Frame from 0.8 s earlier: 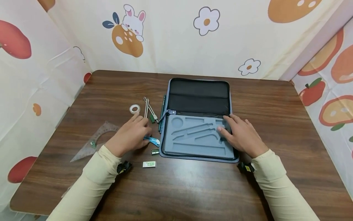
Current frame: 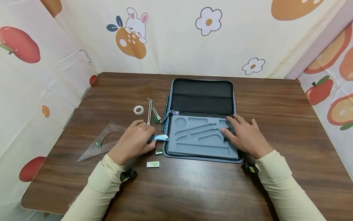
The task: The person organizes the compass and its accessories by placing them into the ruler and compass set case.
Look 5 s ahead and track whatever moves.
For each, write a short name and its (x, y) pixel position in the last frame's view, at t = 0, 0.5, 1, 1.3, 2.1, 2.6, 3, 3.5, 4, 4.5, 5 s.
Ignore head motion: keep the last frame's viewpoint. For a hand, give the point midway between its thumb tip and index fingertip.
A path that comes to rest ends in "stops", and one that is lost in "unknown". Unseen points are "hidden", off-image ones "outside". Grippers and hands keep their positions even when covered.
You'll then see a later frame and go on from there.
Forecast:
blue utility knife: (158, 138) (170, 134) (184, 133) (194, 135) (203, 139) (208, 134) (213, 136) (210, 138) (209, 139) (210, 139) (206, 139)
left hand: (153, 139) (167, 134) (181, 135) (191, 136) (199, 139) (196, 137) (185, 133) (173, 126) (166, 121) (157, 121) (155, 119)
right hand: (225, 124) (225, 124) (224, 124) (217, 128) (203, 141) (213, 137) (217, 137) (215, 139) stops

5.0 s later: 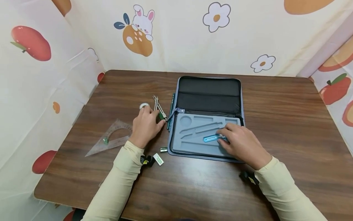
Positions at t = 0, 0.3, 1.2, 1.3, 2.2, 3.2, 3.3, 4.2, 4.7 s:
green pencil lead case: (161, 116) (162, 117) (172, 119) (176, 120) (200, 139) (207, 134) (209, 131) (213, 121) (214, 119)
left hand: (161, 117) (161, 117) (171, 121) (175, 123) (201, 141) (194, 129) (191, 128) (187, 132) (187, 132)
right hand: (218, 138) (219, 138) (218, 138) (217, 138) (202, 145) (212, 138) (213, 135) (218, 122) (219, 120)

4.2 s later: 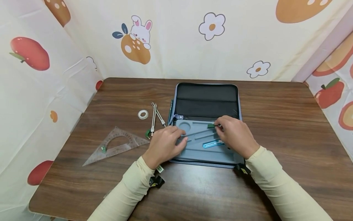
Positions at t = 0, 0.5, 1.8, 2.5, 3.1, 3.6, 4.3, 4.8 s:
green compass pen attachment: (148, 134) (148, 134) (148, 134) hidden hidden (151, 130) (171, 131) (186, 137)
left hand: (186, 137) (186, 138) (185, 138) (161, 126) (146, 135) (149, 134) (171, 131) (186, 138)
right hand: (217, 127) (217, 125) (211, 127) (211, 132) (212, 134) (211, 136) (203, 141) (198, 143)

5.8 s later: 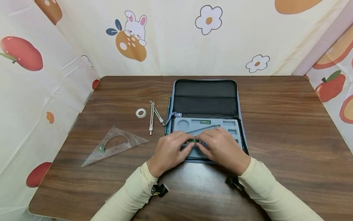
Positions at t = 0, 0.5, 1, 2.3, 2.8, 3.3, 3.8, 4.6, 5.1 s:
green compass pen attachment: (195, 141) (203, 134) (217, 131) (231, 140) (231, 141) stops
left hand: (194, 142) (191, 140) (190, 141) (191, 142) (191, 142) (190, 142) (167, 126) (150, 128) (148, 128)
right hand: (196, 143) (207, 136) (222, 131) (237, 143) (236, 142) (236, 141) (236, 140) (232, 140) (229, 138)

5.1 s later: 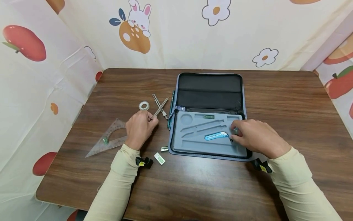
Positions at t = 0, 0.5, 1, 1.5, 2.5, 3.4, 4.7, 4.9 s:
silver metal compass: (160, 109) (176, 108) (198, 118) (205, 126) (205, 127) (205, 128) (205, 130) (205, 130)
left hand: (151, 122) (165, 119) (184, 126) (198, 137) (196, 133) (191, 129) (190, 132) (189, 131)
right hand: (233, 134) (228, 130) (211, 133) (205, 134) (205, 136) (214, 130) (220, 128) (220, 127)

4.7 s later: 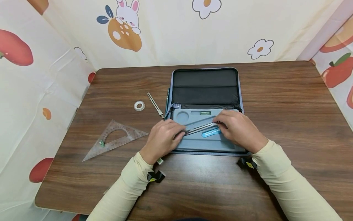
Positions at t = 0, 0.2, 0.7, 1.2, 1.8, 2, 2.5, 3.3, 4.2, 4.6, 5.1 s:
silver metal compass: (156, 106) (156, 106) (156, 106) (156, 106) (153, 105) (151, 104) (155, 108) (153, 111) (175, 105) (189, 110) (204, 120)
left hand: (186, 131) (185, 130) (178, 125) (166, 118) (158, 116) (156, 118) (150, 119) (144, 128) (165, 122) (179, 129) (192, 136)
right hand: (216, 124) (216, 124) (217, 124) (216, 125) (215, 125) (215, 124) (214, 124) (214, 124) (213, 126) (202, 131) (197, 132)

